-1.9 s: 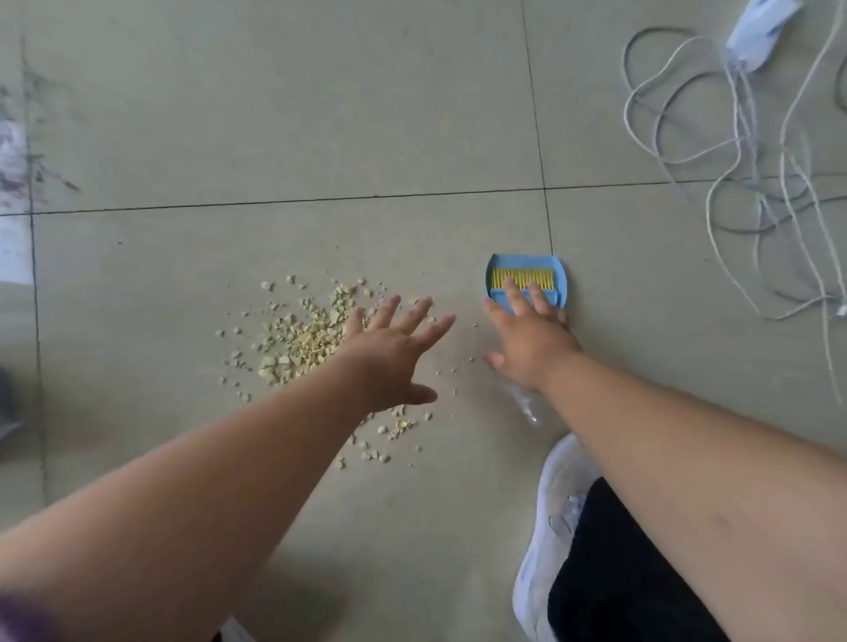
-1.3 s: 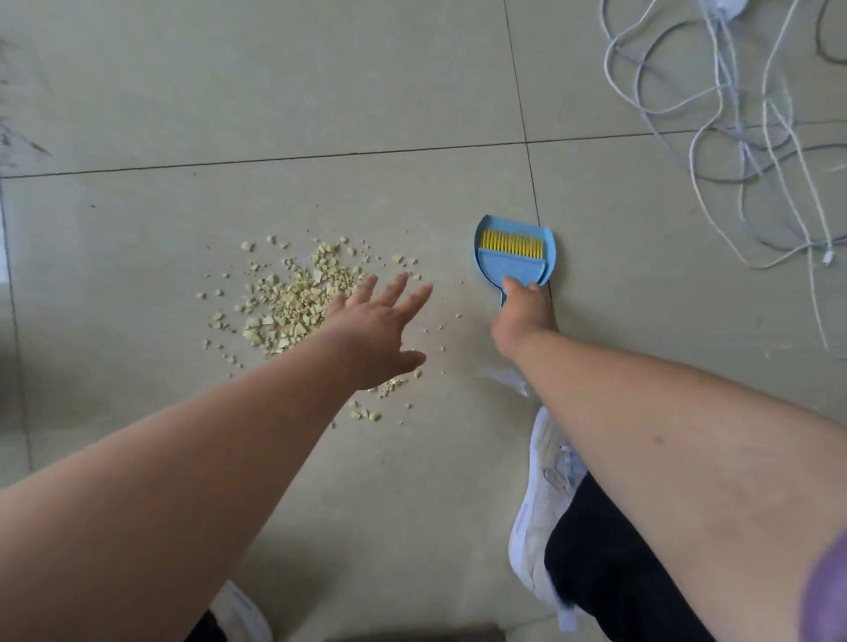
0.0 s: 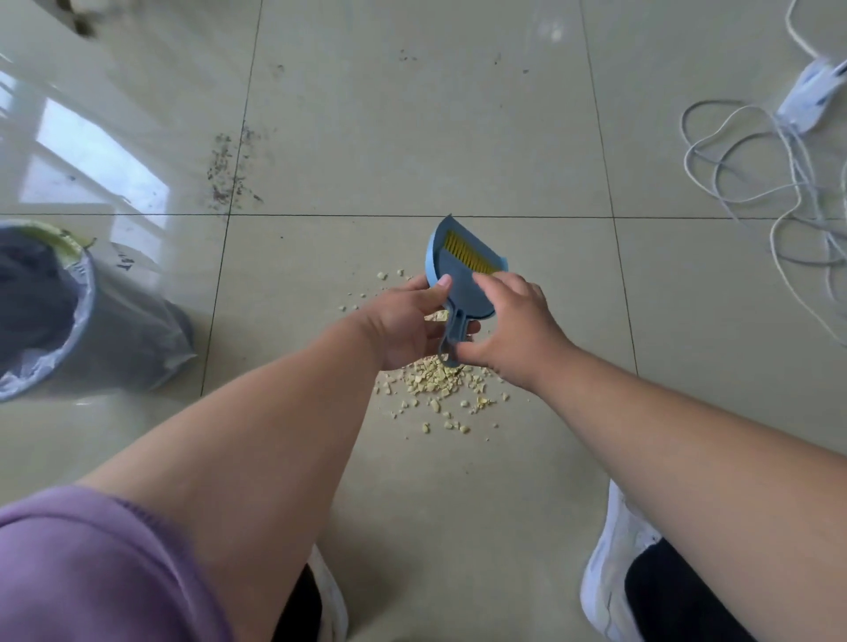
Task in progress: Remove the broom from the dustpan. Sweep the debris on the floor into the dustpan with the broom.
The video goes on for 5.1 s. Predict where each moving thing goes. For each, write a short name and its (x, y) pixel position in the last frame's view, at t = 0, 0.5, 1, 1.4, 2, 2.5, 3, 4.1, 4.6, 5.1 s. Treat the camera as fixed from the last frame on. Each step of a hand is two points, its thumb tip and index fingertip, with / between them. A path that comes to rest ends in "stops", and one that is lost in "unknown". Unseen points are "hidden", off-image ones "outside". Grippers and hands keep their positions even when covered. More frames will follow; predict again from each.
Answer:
small blue dustpan: (461, 266) (427, 289) (369, 314) (311, 342) (289, 419) (297, 421) (297, 419) (306, 393) (268, 397) (288, 372)
blue hand broom with yellow bristles: (467, 271) (426, 302) (401, 319) (398, 364) (414, 443) (440, 381) (398, 401) (393, 379) (336, 378) (385, 348)
left hand: (450, 281)/(465, 281) (422, 307)/(438, 316) (361, 322)/(374, 329) (290, 379)/(303, 356) (254, 433)/(265, 439) (258, 440)/(261, 444) (265, 433)/(268, 434) (281, 404)/(280, 362) (226, 397)/(248, 356) (252, 371)/(264, 349)
right hand: (444, 349)/(478, 274) (394, 385)/(412, 318) (424, 352)/(393, 313) (428, 369)/(424, 366) (442, 431)/(432, 430) (465, 368)/(458, 363) (428, 389)/(419, 383) (418, 371)/(415, 364) (360, 371)/(357, 360) (410, 344)/(407, 340)

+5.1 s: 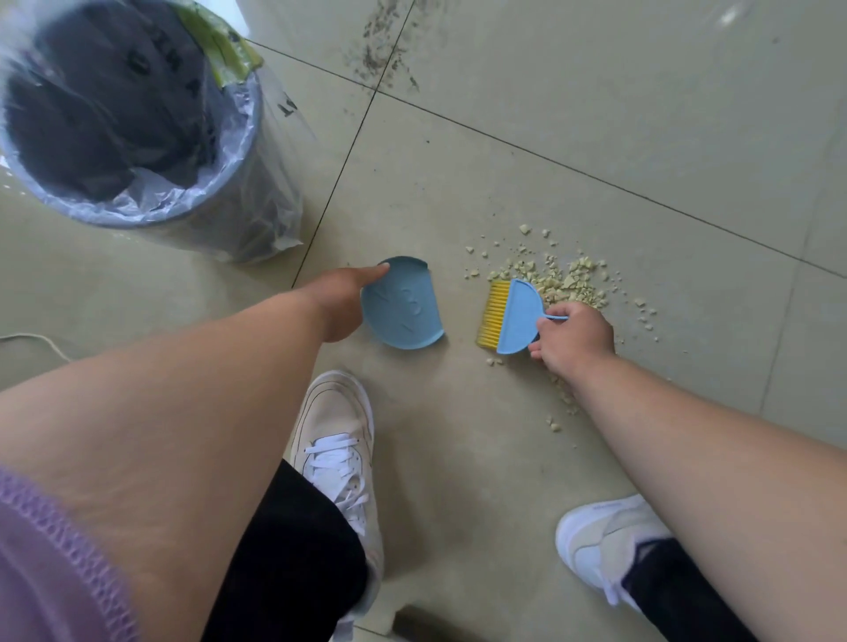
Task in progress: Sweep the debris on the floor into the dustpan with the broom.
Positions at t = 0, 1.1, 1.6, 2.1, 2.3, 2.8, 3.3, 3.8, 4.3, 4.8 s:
small blue dustpan: (401, 303) (405, 296) (411, 307) (416, 319) (414, 306) (425, 252) (428, 258) (444, 253) (451, 261) (459, 263)
blue hand broom with yellow bristles: (512, 316) (533, 294) (477, 343) (537, 329) (520, 311) (489, 238) (546, 256) (575, 229) (573, 277) (620, 269)
right hand: (547, 323)/(544, 317) (566, 308)/(566, 302) (510, 349)/(510, 344) (571, 333)/(570, 326) (558, 322)/(555, 318) (519, 248)/(523, 224) (574, 266)/(585, 256) (591, 260)/(587, 257) (582, 307)/(578, 304) (639, 304)/(641, 299)

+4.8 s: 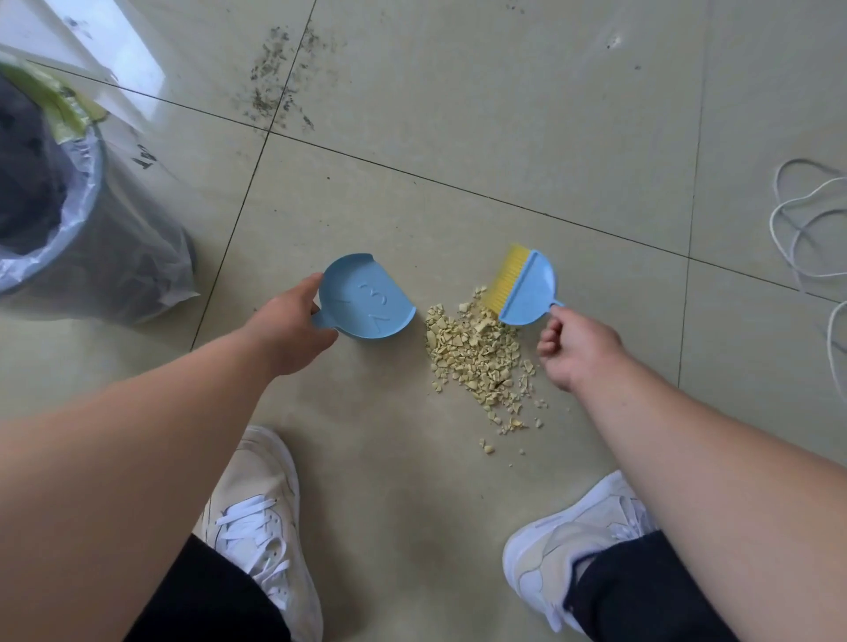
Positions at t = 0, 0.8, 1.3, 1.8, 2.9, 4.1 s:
small blue dustpan: (365, 298) (366, 299) (349, 316) (340, 314) (345, 332) (364, 341)
blue hand broom with yellow bristles: (524, 286) (571, 263) (502, 298) (547, 257) (433, 288) (585, 336)
left hand: (331, 327)/(332, 271) (332, 329)/(330, 273) (310, 346)/(316, 287) (303, 347)/(296, 286) (301, 347)/(312, 299) (326, 356)/(346, 308)
right hand: (546, 318)/(547, 313) (563, 272)/(569, 275) (515, 320)/(510, 301) (566, 264)/(560, 246) (464, 303)/(439, 284) (597, 358)/(583, 336)

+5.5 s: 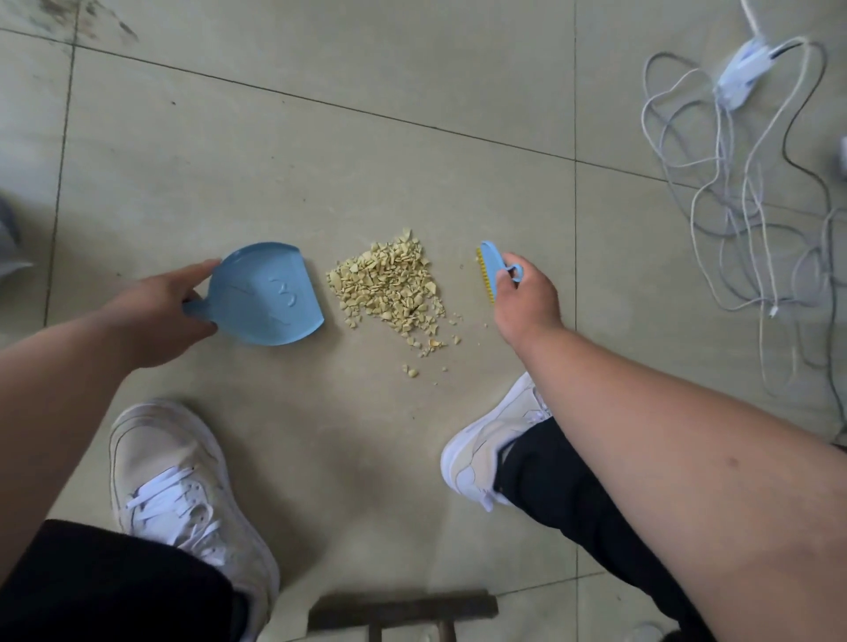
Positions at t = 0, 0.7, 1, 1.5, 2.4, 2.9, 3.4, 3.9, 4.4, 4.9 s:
small blue dustpan: (265, 294) (268, 298) (266, 298) (265, 298) (260, 299) (259, 296) (259, 297) (252, 297) (228, 292) (216, 290)
blue hand broom with yellow bristles: (491, 269) (454, 299) (504, 303) (448, 306) (422, 358) (408, 340) (398, 337) (380, 343) (368, 309) (317, 304)
left hand: (216, 324)/(226, 260) (219, 325)/(234, 263) (217, 324)/(232, 262) (214, 324)/(233, 262) (209, 325)/(230, 263) (210, 321)/(225, 259) (206, 324)/(222, 263) (197, 319)/(212, 258) (176, 316)/(187, 264) (156, 309)/(170, 262)
right hand: (507, 272)/(495, 261) (470, 298)/(461, 306) (517, 305)/(517, 318) (460, 305)/(460, 316) (435, 348)/(428, 338) (425, 330)/(424, 319) (414, 327)/(414, 317) (399, 336)/(401, 323) (386, 301)/(392, 296) (341, 301)/(342, 290)

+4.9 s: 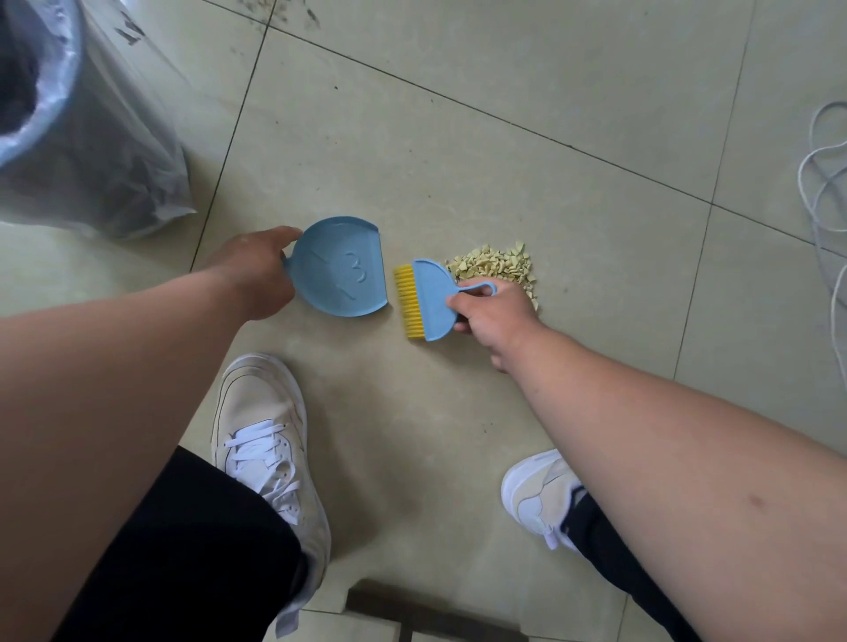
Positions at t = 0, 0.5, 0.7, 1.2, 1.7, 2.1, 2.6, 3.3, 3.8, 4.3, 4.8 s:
small blue dustpan: (339, 266) (351, 271) (357, 271) (374, 255) (386, 262) (397, 270) (410, 268) (410, 278) (417, 288) (419, 291) (440, 276)
blue hand broom with yellow bristles: (427, 299) (467, 282) (476, 283) (485, 238) (592, 280) (546, 249) (497, 250) (496, 248) (537, 299) (439, 280) (511, 260)
pile of pale yellow debris: (494, 271) (494, 271) (494, 271) (494, 271) (494, 271) (494, 271) (489, 280) (461, 292) (467, 304) (428, 292) (456, 282)
left hand: (288, 272)/(306, 232) (300, 276)/(322, 236) (303, 276)/(329, 234) (323, 266)/(331, 221) (340, 259)/(353, 227) (351, 263)/(374, 237) (373, 264)/(390, 237) (358, 265)/(390, 242) (366, 273)/(396, 249) (366, 276)/(400, 256) (394, 266)/(416, 238)
right hand: (451, 301)/(455, 290) (490, 285)/(495, 284) (501, 288)/(505, 287) (518, 237)/(522, 240) (609, 282)/(598, 289) (555, 261)/(554, 279) (506, 265)/(497, 250) (510, 269)/(503, 248) (534, 320)/(533, 312) (447, 300)/(448, 280) (541, 247)/(532, 266)

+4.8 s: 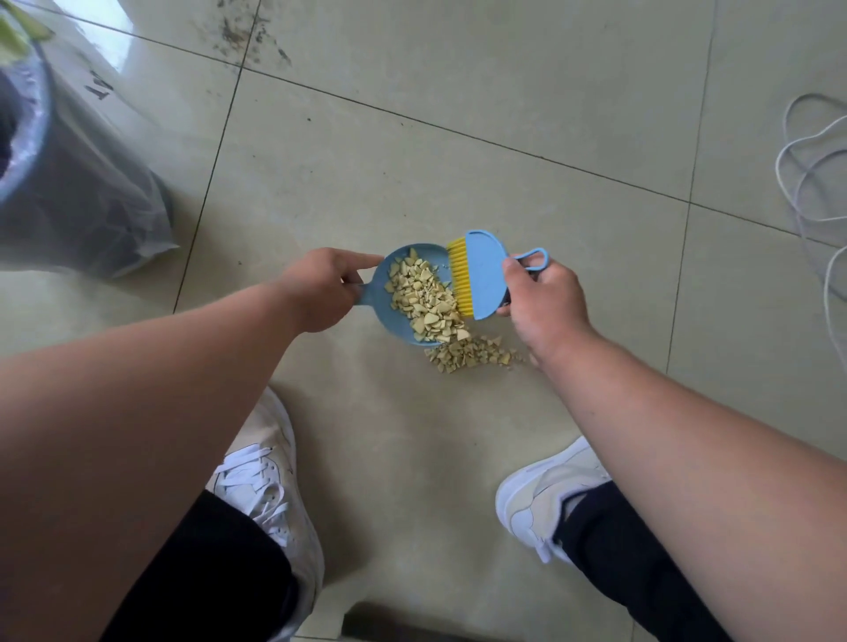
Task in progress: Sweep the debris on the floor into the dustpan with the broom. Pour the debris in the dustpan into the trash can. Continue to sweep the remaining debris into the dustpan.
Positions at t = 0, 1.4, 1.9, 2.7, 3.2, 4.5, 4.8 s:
small blue dustpan: (414, 294) (37, 22) outside outside outside (343, 186) (355, 271)
blue hand broom with yellow bristles: (479, 274) outside outside outside outside (433, 182) (434, 264)
pile of pale yellow debris: (425, 299) (106, 56) outside outside stops
left hand: (368, 287)/(389, 259) outside outside outside outside (269, 176)/(291, 142) (289, 278)/(312, 239)
right hand: (507, 260)/(499, 279) outside outside outside outside (467, 185)/(469, 189) (458, 268)/(460, 271)

